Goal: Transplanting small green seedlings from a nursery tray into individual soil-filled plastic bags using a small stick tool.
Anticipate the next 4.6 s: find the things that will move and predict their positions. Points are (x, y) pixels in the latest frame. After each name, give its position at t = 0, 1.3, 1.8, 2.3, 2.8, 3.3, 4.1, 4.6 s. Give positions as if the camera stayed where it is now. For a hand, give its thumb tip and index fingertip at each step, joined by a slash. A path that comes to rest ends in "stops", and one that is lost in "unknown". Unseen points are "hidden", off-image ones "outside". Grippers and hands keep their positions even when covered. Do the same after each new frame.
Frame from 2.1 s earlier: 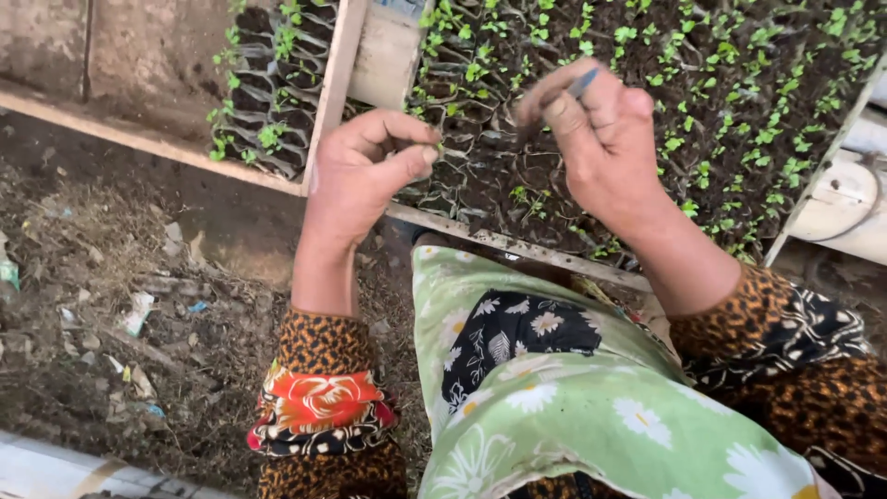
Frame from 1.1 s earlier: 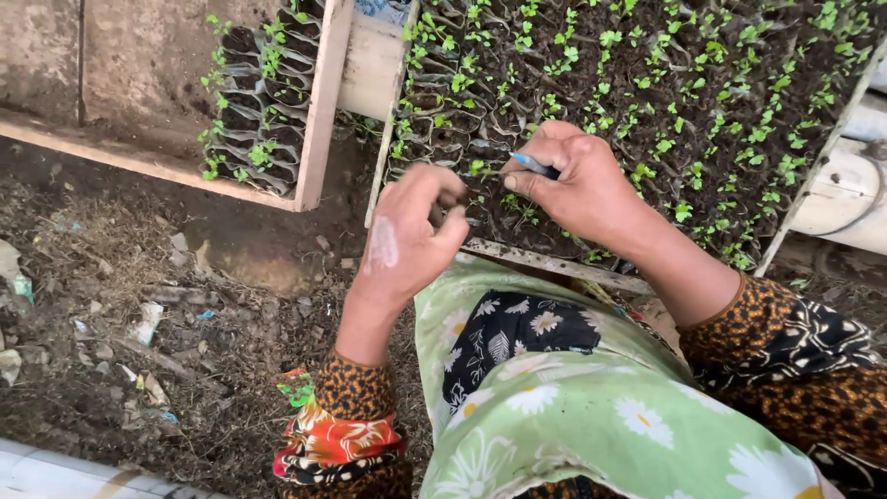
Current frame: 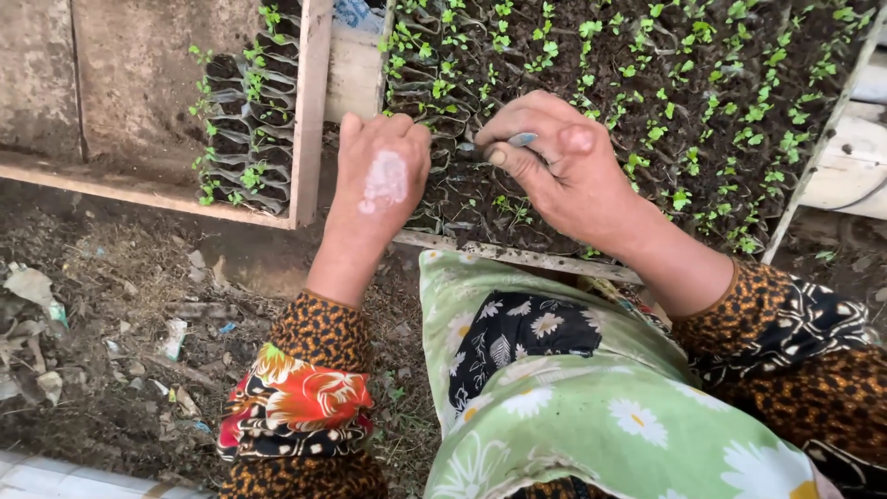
small blue-tipped stick tool: (513, 141) (536, 195) (537, 189) (498, 204) (515, 200) (508, 201) (441, 144) (461, 129)
small green seedling: hidden (502, 203) (502, 203) (501, 214) (456, 204) (447, 222) (388, 182) (405, 167)
left hand: (413, 142)/(410, 172) (463, 223)/(460, 219) (504, 226)/(501, 216) (508, 234)/(503, 221) (469, 218)/(468, 202) (462, 245)/(438, 191) (379, 192)/(382, 183) (395, 177)/(400, 169)
right hand: (490, 149)/(477, 145) (532, 211)/(521, 188) (538, 200)/(526, 199) (522, 205)/(501, 195) (484, 213)/(472, 224) (462, 229)/(467, 226) (421, 153)/(421, 162) (453, 127)/(445, 136)

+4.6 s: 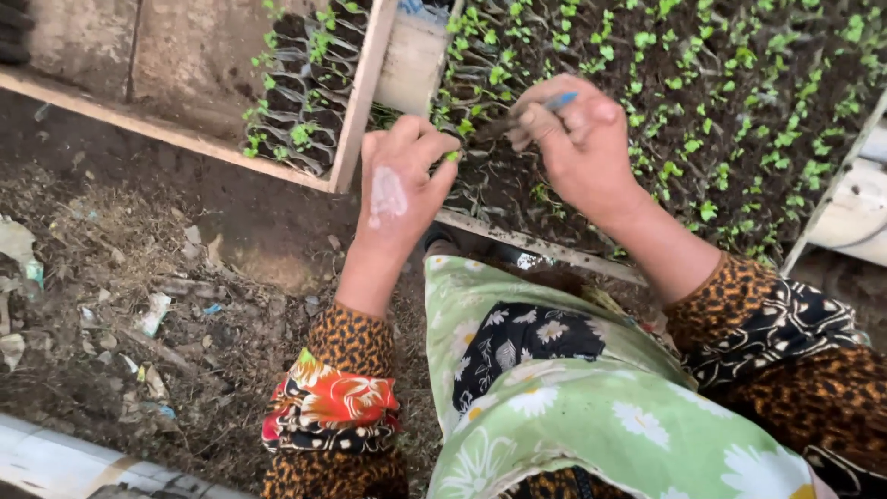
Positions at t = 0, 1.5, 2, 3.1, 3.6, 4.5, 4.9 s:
small blue-tipped stick tool: (529, 115) (652, 117) (557, 200) (565, 184) (561, 191) (563, 165) (539, 186)
left hand: (450, 159)/(456, 151) (443, 201)/(438, 178) (479, 240)/(480, 234) (502, 208)/(502, 195) (490, 211)/(486, 195) (502, 227)/(504, 195) (501, 226)/(508, 214)
right hand: (522, 112)/(512, 120) (614, 124)/(595, 130) (544, 226)/(554, 213) (537, 212)/(536, 214) (538, 206)/(527, 196) (536, 194)/(533, 197) (522, 214)/(518, 219)

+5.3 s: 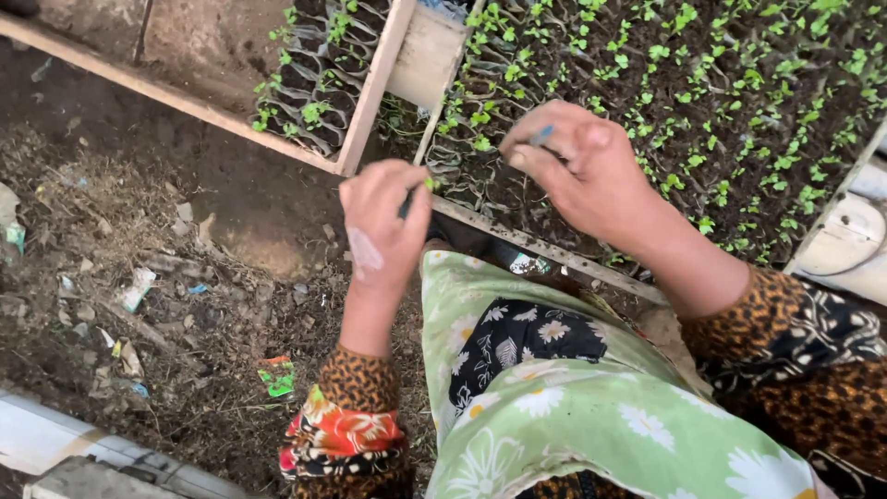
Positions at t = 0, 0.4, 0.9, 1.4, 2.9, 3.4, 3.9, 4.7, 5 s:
small blue-tipped stick tool: (538, 139) (463, 131) (510, 111) (503, 127) (520, 177) (538, 187) (516, 185) (608, 94) (631, 110)
small green seedling: (430, 183) (411, 158) (434, 144) (442, 138) hidden hidden hidden hidden hidden
small green seedling: hidden hidden hidden hidden hidden hidden hidden (537, 151) (556, 149)
left hand: (426, 185)/(431, 178) (408, 165)/(409, 157) (425, 142)/(425, 140) (434, 139)/(435, 133) (465, 214)/(472, 204) (472, 210)/(473, 198) (466, 214)/(478, 219) (554, 174)/(530, 136) (569, 168)/(551, 144)
right hand: (512, 151)/(503, 155) (446, 143)/(439, 139) (498, 102)/(489, 108) (485, 126)/(475, 131) (542, 180)/(528, 178) (560, 194)/(555, 192) (545, 190)/(545, 182) (549, 122)/(553, 123) (565, 127)/(564, 126)

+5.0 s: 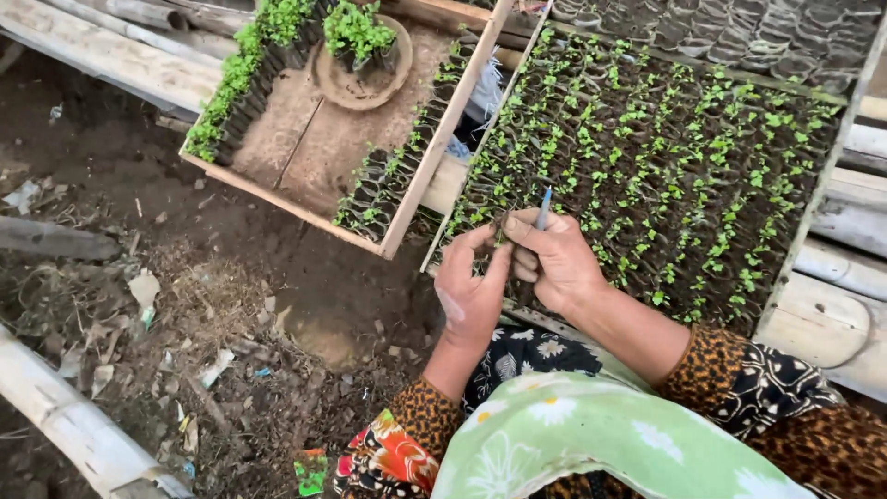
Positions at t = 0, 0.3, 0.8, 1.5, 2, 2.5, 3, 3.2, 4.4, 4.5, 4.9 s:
small blue-tipped stick tool: (543, 211) (554, 215) (584, 214) (604, 202) (557, 225) (525, 243) (518, 256) (533, 253) (461, 243) (456, 244) (504, 241)
small green seedling: (499, 233) (501, 233) (493, 241) (494, 239) (495, 236) (487, 250) (476, 259) (464, 257) (403, 248) (411, 247) hidden
left hand: (509, 245)/(492, 228) (494, 240)/(488, 230) (497, 241)/(492, 234) (496, 242)/(492, 234) (506, 241)/(503, 241) (499, 252)/(502, 243) (471, 262)/(476, 256) (429, 259)/(429, 257) (403, 248)/(400, 245) (408, 246)/(406, 241) (439, 243)/(438, 238)
right hand: (503, 220)/(506, 221) (516, 229)/(508, 221) (539, 230)/(541, 218) (553, 211)/(546, 204) (524, 234)/(519, 221) (527, 253)/(506, 236) (506, 263)/(504, 253) (507, 249)/(506, 250) (447, 240)/(448, 239) (446, 240)/(449, 237) (486, 230)/(480, 236)

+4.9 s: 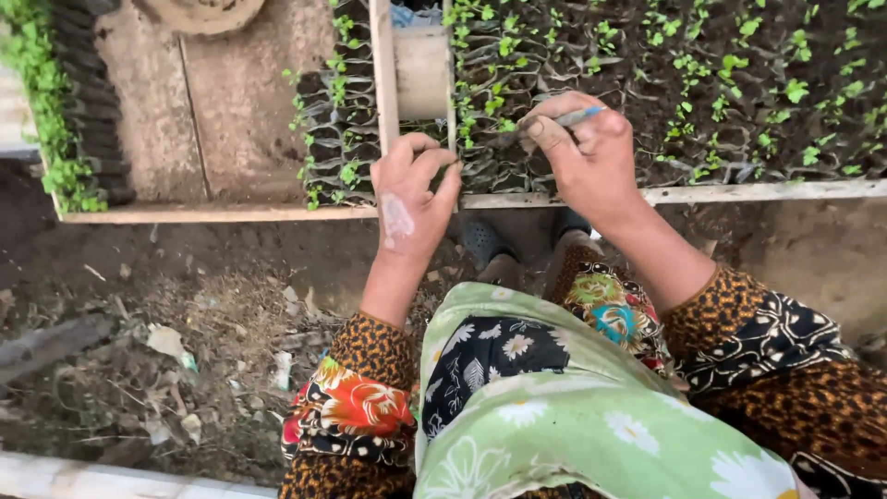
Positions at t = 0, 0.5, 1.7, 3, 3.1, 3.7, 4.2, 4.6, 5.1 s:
small blue-tipped stick tool: (557, 123) (531, 145) (569, 115) (548, 162) (536, 167) (502, 152) (293, 80) outside outside
left hand: (457, 167)/(453, 162) (458, 164)/(455, 164) (454, 174)/(452, 147) (451, 160)/(452, 159) (447, 164)/(446, 162) (429, 261)/(424, 249) (357, 279)/(347, 291) (308, 269)/(324, 263) (318, 216)/(335, 216)
right hand: (524, 121)/(517, 133) (504, 140)/(499, 150) (544, 113)/(531, 127) (540, 183)/(540, 167) (531, 186)/(530, 165) (483, 169)/(478, 153) (279, 99)/(280, 84) outside outside

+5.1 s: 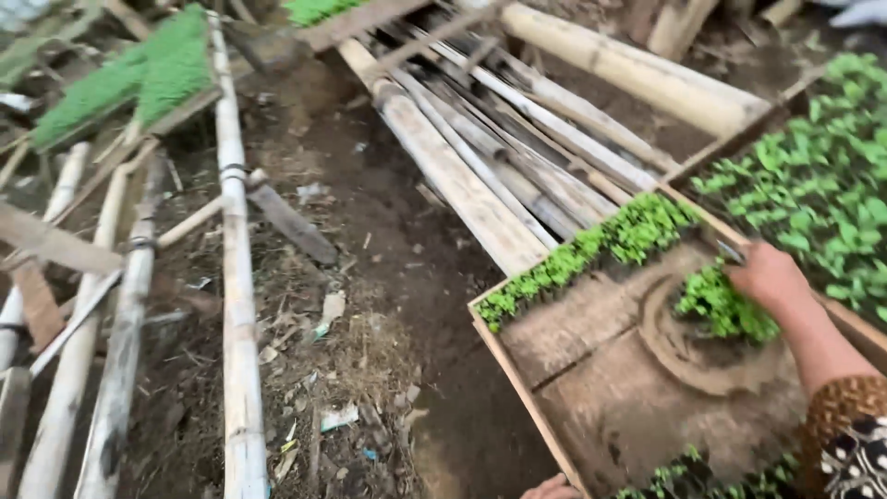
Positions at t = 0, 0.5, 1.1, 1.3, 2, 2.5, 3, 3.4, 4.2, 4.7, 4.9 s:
small blue-tipped stick tool: (730, 254) (762, 255) outside outside outside outside outside outside outside outside outside
left hand: (575, 496)/outside outside outside outside outside outside outside outside outside outside outside
right hand: (730, 274)/(742, 270) (762, 273)/(773, 286) outside outside outside outside outside outside outside outside outside

